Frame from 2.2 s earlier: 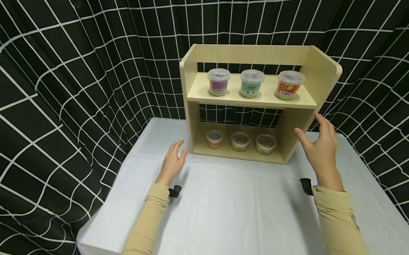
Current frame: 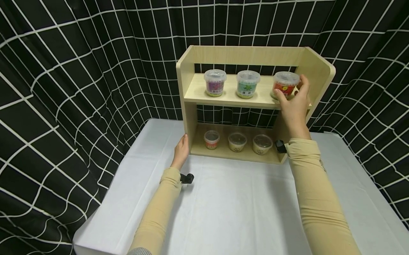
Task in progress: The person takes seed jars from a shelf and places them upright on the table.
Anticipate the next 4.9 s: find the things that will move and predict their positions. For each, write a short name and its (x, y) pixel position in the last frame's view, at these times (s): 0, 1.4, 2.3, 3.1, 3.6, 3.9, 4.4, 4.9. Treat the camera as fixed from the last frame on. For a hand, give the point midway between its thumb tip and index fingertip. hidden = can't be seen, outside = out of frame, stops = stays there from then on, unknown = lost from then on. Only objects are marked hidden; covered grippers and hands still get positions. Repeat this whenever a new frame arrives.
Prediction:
seed jar with red label: (285, 86) (288, 87) (254, 124) (222, 152) (213, 161) (211, 164) (208, 166) (209, 167)
right hand: (293, 81) (296, 86) (262, 125) (229, 152) (220, 162) (217, 164) (214, 165) (216, 167)

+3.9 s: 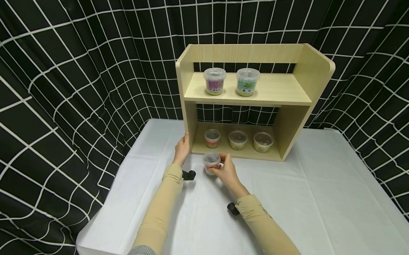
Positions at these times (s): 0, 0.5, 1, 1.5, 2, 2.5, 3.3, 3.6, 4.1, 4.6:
right hand: (218, 163) (215, 164) (217, 166) (216, 167) (217, 167) (224, 168) (239, 139) (244, 130) (256, 113) (263, 94)

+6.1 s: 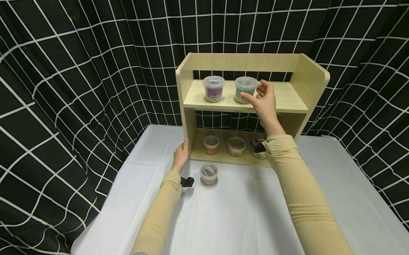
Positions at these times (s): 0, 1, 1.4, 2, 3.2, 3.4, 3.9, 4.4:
seed jar with green label: (245, 90) (245, 90) (246, 89) (247, 90) (244, 123) (241, 131) (239, 147) (237, 159)
right hand: (256, 86) (253, 86) (255, 85) (255, 86) (252, 123) (250, 131) (248, 146) (245, 158)

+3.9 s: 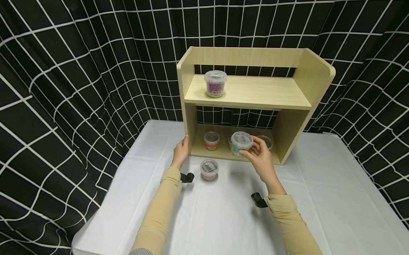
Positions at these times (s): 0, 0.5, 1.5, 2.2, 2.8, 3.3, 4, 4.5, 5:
seed jar with green label: (241, 144) (238, 156) (235, 170) stops
right hand: (250, 144) (246, 156) (242, 167) (243, 171) (244, 172) (243, 172) (243, 154) (243, 128) (244, 97)

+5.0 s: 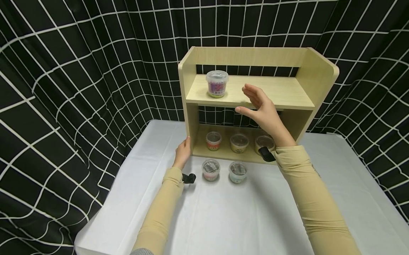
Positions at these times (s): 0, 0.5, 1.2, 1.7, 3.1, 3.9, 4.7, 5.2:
seed jar with purple label: (217, 84) (217, 84) (217, 84) (218, 84) (247, 82) (263, 124) (267, 163) (268, 170)
right hand: (245, 97) (234, 79) (225, 76) (224, 77) (258, 78) (274, 122) (276, 161) (276, 169)

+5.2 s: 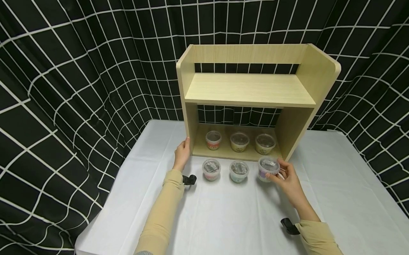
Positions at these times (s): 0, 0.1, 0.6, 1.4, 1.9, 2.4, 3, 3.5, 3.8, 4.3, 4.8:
right hand: (277, 168) (276, 168) (273, 171) (273, 172) (273, 174) (273, 175) (280, 172) (288, 156) (285, 149) (281, 136) (274, 137)

